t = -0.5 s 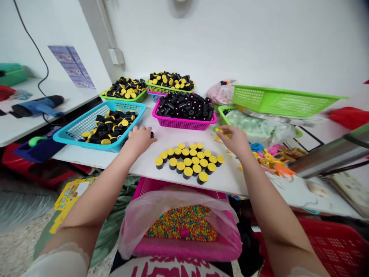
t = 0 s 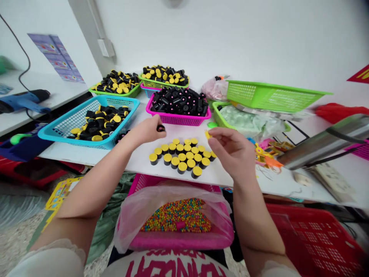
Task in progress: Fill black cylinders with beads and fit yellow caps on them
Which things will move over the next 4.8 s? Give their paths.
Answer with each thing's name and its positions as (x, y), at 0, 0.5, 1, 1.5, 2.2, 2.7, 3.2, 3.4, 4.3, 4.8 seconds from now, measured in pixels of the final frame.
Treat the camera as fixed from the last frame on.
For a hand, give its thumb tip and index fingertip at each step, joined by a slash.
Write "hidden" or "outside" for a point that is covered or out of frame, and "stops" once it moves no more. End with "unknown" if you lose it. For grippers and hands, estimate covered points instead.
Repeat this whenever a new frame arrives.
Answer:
black cylinder: (161, 129) (174, 158) (171, 170) (173, 177) (168, 186) (146, 166) (156, 158) stops
yellow cap: (208, 135) (180, 157) (171, 163) (172, 168) (172, 184) (146, 161) (156, 154) stops
black cylinder: hidden hidden hidden hidden hidden hidden hidden hidden (183, 165) (175, 161)
yellow cap: hidden hidden hidden hidden hidden hidden (209, 131) (214, 128) (191, 160) (183, 162)
left hand: (163, 135)/(162, 129) (186, 167)/(182, 160) (175, 157)/(177, 159) (174, 159)/(179, 158) (173, 196)/(177, 200) (148, 168)/(138, 151) (150, 142)/(144, 129) (144, 131)/(138, 126) (194, 176)/(183, 135) (176, 167)/(178, 147)
right hand: (207, 142)/(207, 135) (186, 166)/(179, 161) (173, 187)/(174, 167) (182, 182)/(176, 168) (168, 198)/(157, 179) (204, 131)/(200, 129) (213, 133)/(210, 130) (213, 129)/(213, 123) (199, 165)/(200, 163) (192, 170)/(184, 170)

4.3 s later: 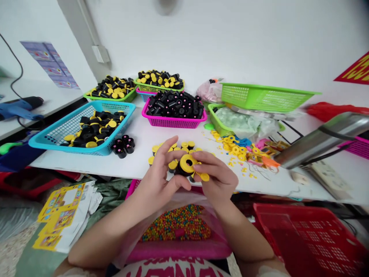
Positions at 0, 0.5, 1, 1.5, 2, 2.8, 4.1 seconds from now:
black cylinder: (179, 168) (169, 163) (171, 179) (178, 190) (176, 190) (150, 174) (150, 164)
yellow cap: (188, 163) (179, 166) (176, 173) (177, 178) (177, 178) (149, 169) (150, 162)
left hand: (190, 181)/(177, 139) (171, 172)/(173, 151) (173, 161)/(168, 155) (179, 167)/(176, 166) (179, 165)/(181, 170) (153, 178)/(146, 161) (133, 148)/(126, 148)
right hand: (195, 169)/(196, 167) (189, 174)/(180, 174) (180, 184)/(174, 173) (190, 190)/(180, 178) (181, 195)/(181, 175) (184, 147)/(183, 134) (201, 138)/(196, 139)

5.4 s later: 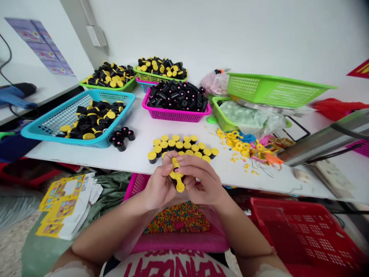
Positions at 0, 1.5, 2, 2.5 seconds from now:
black cylinder: (176, 181) (153, 161) (153, 162) hidden
yellow cap: (176, 172) (150, 157) stops
black cylinder: hidden hidden (118, 146) (177, 179)
yellow cap: hidden hidden (219, 125) (186, 171)
left hand: (176, 166)/(176, 160) (156, 161)/(142, 140) (124, 147)/(111, 146) (192, 188)/(182, 172)
right hand: (188, 178)/(180, 170) (219, 131)/(220, 131) (217, 126)/(219, 127) (206, 177)/(200, 178)

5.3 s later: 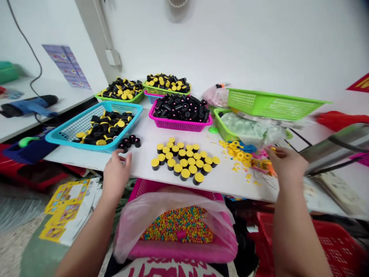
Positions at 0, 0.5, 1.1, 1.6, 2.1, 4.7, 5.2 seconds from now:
black cylinder: (125, 150) (124, 148) (159, 163) (183, 169) (179, 186) (156, 167) (156, 167)
yellow cap: (273, 150) (239, 149) (228, 157) (190, 168) (182, 177) (156, 163) (156, 163)
black cylinder: hidden hidden hidden hidden hidden (131, 139) (142, 149)
left hand: (132, 154)/(125, 150) (129, 149)/(121, 145) (164, 170)/(161, 147) (189, 177)/(186, 161) (175, 169)/(175, 166) (137, 146)/(137, 136) (145, 151)/(143, 145)
right hand: (264, 148)/(269, 149) (234, 151)/(236, 150) (231, 158)/(228, 156) (199, 177)/(192, 174) (185, 192)/(181, 180) unknown

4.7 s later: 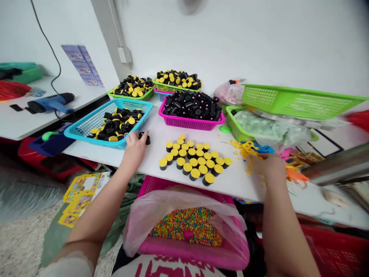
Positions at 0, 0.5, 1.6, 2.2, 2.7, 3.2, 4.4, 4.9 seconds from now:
black cylinder: (141, 136) (153, 146) (201, 190) (208, 202) (198, 193) (167, 175) (164, 168) (164, 168)
yellow cap: hidden (271, 148) (204, 180) (211, 191) (209, 195) (170, 170) (165, 163) (165, 163)
left hand: (147, 144)/(147, 133) (155, 149)/(152, 143) (195, 174)/(195, 169) (198, 185)/(206, 172) (209, 207)/(211, 195) (169, 178)/(155, 152) (139, 146)/(134, 139) (143, 144)/(139, 142)

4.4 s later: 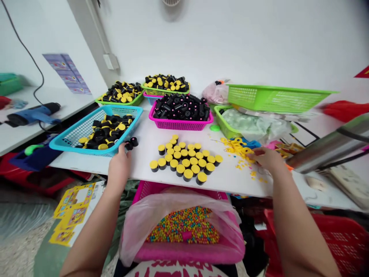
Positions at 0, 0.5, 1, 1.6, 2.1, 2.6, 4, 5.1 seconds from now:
black cylinder: (129, 145) (132, 147) (151, 154) (177, 168) (181, 183) (183, 181) (142, 179) (155, 168)
yellow cap: hidden (267, 151) (238, 148) (183, 166) (182, 173) (183, 171) (141, 174) (154, 163)
left hand: (131, 152)/(125, 145) (135, 149)/(130, 147) (158, 157)/(149, 153) (187, 175)/(181, 167) (180, 167)/(175, 165) (183, 163)/(185, 169) (149, 177)/(132, 159) (142, 147)/(137, 143)

